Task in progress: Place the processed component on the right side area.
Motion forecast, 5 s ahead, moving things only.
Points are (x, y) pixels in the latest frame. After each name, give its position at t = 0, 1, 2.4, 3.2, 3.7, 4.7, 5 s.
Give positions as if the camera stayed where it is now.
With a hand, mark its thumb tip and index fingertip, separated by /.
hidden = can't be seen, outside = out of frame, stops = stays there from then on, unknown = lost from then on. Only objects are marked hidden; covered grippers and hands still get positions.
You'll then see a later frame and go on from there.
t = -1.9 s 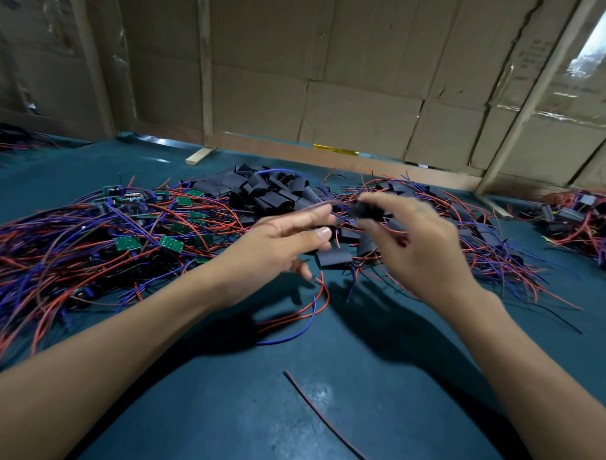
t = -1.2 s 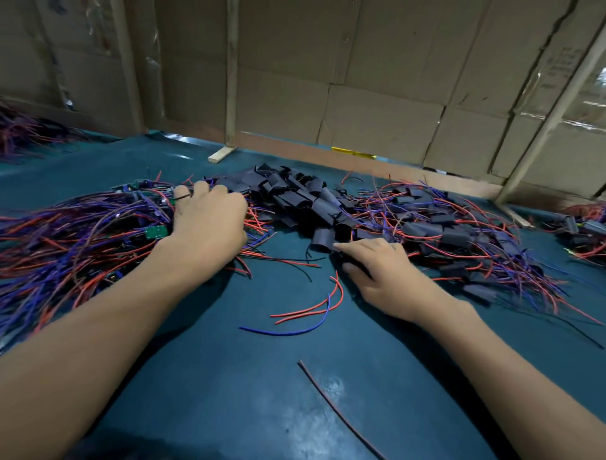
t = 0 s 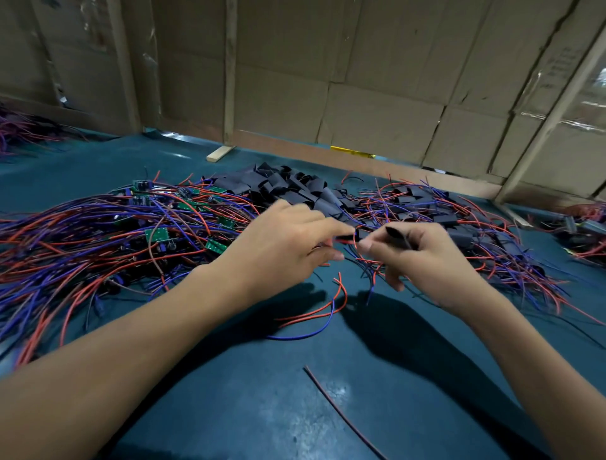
small circuit board with wires: (343, 239) (314, 218) (373, 233) (356, 246) (316, 287) hidden hidden
black heat-shrink sleeve: (398, 238) (466, 210) (413, 260) (398, 269) (433, 253) (370, 251) (367, 261)
left hand: (339, 252)/(347, 224) (315, 221)/(295, 217) (345, 237)/(326, 228) (293, 178)/(312, 184) (309, 185)/(321, 179) (333, 244)/(369, 218) (349, 259)/(365, 229)
right hand: (360, 244)/(366, 254) (436, 195)/(441, 209) (378, 238)/(387, 246) (358, 256)/(362, 252) (396, 232)/(396, 229) (348, 261)/(353, 271) (332, 287)/(354, 201)

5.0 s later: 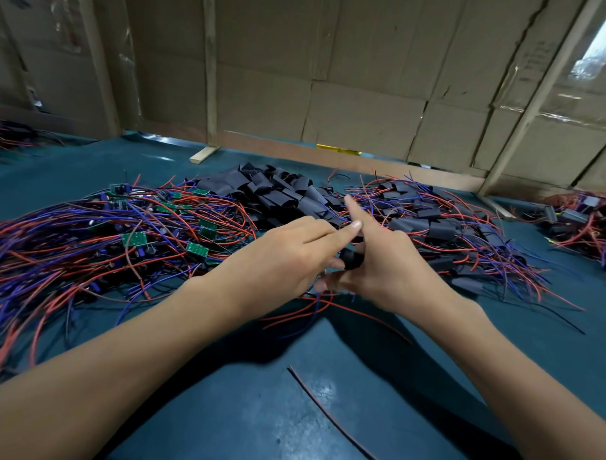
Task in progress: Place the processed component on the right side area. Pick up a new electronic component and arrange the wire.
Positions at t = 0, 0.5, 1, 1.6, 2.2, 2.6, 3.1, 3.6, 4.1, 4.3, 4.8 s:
small circuit board with wires: hidden (294, 285) (290, 284) (276, 280) (281, 277) (310, 234) (321, 225) (314, 224) (304, 217) (318, 216) hidden
black heat-shrink sleeve: (351, 257) (347, 241) (332, 238) (302, 233) (300, 223) (281, 186) (295, 207) (299, 214) (300, 215) (318, 216) hidden
left hand: (332, 256)/(347, 225) (329, 242)/(333, 215) (326, 256)/(330, 222) (297, 255)/(302, 222) (307, 249)/(315, 203) (294, 208)/(298, 180) (304, 233)/(315, 203) (309, 240)/(319, 215) (317, 239)/(325, 216) (324, 243)/(324, 225) (227, 214)/(220, 213)
right hand: (316, 285)/(336, 198) (352, 273)/(355, 164) (350, 263)/(357, 173) (313, 273)/(315, 260) (280, 286)/(282, 275) (315, 242)/(316, 238) (322, 237)/(319, 232) (322, 241)/(336, 197) (323, 222)/(316, 242) (336, 221)/(336, 228) (427, 221)/(460, 185)

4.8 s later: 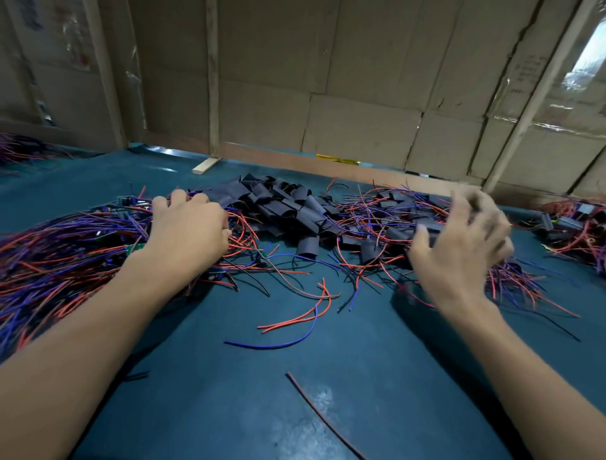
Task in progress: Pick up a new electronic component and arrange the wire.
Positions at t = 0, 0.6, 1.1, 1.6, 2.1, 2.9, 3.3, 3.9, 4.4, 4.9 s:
small circuit board with wires: hidden (255, 255) (251, 159) (248, 192) (236, 188) (250, 180) (292, 192) (329, 233) (328, 246) (344, 253)
black heat-shrink sleeve: hidden (318, 231) (397, 209) (347, 230) (314, 278) (308, 280) (320, 265) (335, 253) (328, 261) (349, 256)
left hand: (229, 224)/(222, 223) (267, 259)/(273, 251) (241, 142)/(261, 151) (238, 177)/(260, 186) (235, 166)/(245, 166) (256, 169)/(267, 167) (289, 186)/(313, 183) (322, 228)/(335, 222) (334, 235)/(317, 244) (318, 255)/(336, 245)
right hand: (423, 230)/(454, 195) (312, 238)/(322, 224) (383, 202)/(392, 195) (321, 250)/(324, 238) (299, 289)/(311, 295) (286, 290)/(298, 303) (296, 269)/(314, 283) (315, 258)/(342, 266) (309, 265)/(321, 252) (329, 255)/(350, 254)

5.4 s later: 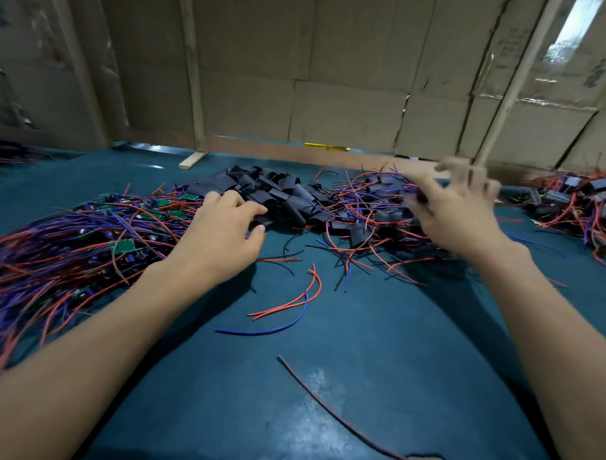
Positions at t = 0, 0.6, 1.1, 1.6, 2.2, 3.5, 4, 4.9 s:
small circuit board with wires: hidden hidden (291, 210) (288, 226) (287, 230) (283, 233) (311, 226) (404, 205)
black heat-shrink sleeve: hidden (299, 206) (313, 216) (333, 231) (329, 236) (363, 229) (345, 227) (404, 205)
left hand: (261, 224)/(263, 206) (229, 225)/(235, 227) (296, 211)/(299, 196) (298, 223)/(301, 227) (300, 227)/(300, 230) (290, 237)/(287, 228) (305, 229)/(308, 205) (219, 225)/(207, 209)
right hand: (409, 196)/(411, 175) (295, 215)/(300, 203) (310, 196)/(323, 201) (322, 254)/(351, 246) (321, 250)/(335, 221) (352, 241)/(359, 223) (336, 246)/(339, 213) (402, 220)/(402, 194)

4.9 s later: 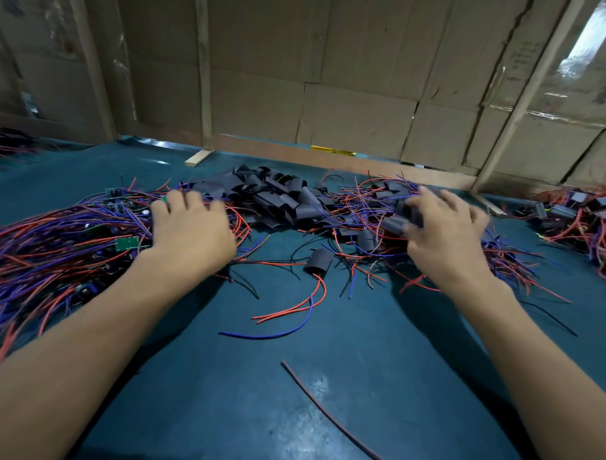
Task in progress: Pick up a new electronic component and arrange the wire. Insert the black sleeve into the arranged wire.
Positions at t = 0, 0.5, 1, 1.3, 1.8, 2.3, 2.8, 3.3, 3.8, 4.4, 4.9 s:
black heat-shrink sleeve: (318, 261) (318, 269) (371, 227) (363, 230) (375, 230) (389, 221) (370, 261) (391, 210) (308, 275) (307, 281) (308, 284)
small circuit board with wires: hidden hidden hidden (302, 216) (282, 232) (302, 206) (292, 215) (218, 151) (240, 136) (229, 126) (239, 130)
small circuit board with wires: hidden hidden hidden hidden hidden (321, 212) (318, 280) stops
left hand: (224, 225)/(213, 207) (237, 238)/(226, 233) (251, 197)/(242, 193) (302, 208)/(297, 206) (312, 236)/(308, 224) (303, 216)/(306, 192) (296, 225)/(299, 209) (214, 132)/(237, 129) (238, 129)/(277, 116) (227, 120)/(260, 102) (238, 128)/(272, 108)
right hand: (409, 229)/(410, 202) (325, 268)/(297, 255) (361, 230)/(346, 219) (329, 225)/(325, 213) (369, 196)/(354, 203) (387, 189)/(370, 187) (335, 237)/(337, 240) (359, 202)/(369, 190) (270, 307)/(274, 245) (275, 315)/(259, 248) (277, 310)/(255, 249)

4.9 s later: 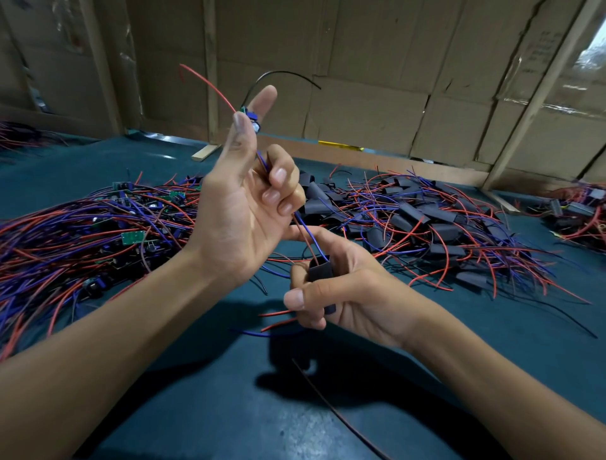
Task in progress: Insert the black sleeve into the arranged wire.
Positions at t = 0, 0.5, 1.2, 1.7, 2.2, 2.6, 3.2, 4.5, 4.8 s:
black heat-shrink sleeve: (321, 281) (329, 278) (349, 238) (353, 241) (371, 226) (445, 220) hidden hidden hidden
small circuit board with wires: (250, 121) (266, 124) (333, 204) (349, 227) (369, 219) (445, 220) hidden hidden hidden
small circuit board with wires: (331, 277) (331, 277) (331, 277) (331, 277) (331, 277) (331, 277) (346, 275) (378, 218) (396, 203)
black heat-shrink sleeve: hidden hidden hidden hidden hidden hidden hidden (296, 211) (305, 201)
left hand: (249, 119)/(284, 98) (267, 122)/(305, 107) (336, 214)/(347, 205) (351, 238)/(353, 220) (329, 233)/(355, 200) (293, 241)/(312, 228) (277, 205)/(286, 177) (301, 222)/(293, 201) (312, 220)/(305, 193)
right hand: (289, 308)/(265, 245) (288, 291)/(278, 237) (308, 255)/(334, 186) (323, 261)/(355, 165) (352, 224)/(367, 170) (448, 226)/(467, 196) (337, 279)/(330, 268) (366, 217)/(361, 204) (390, 202)/(387, 190)

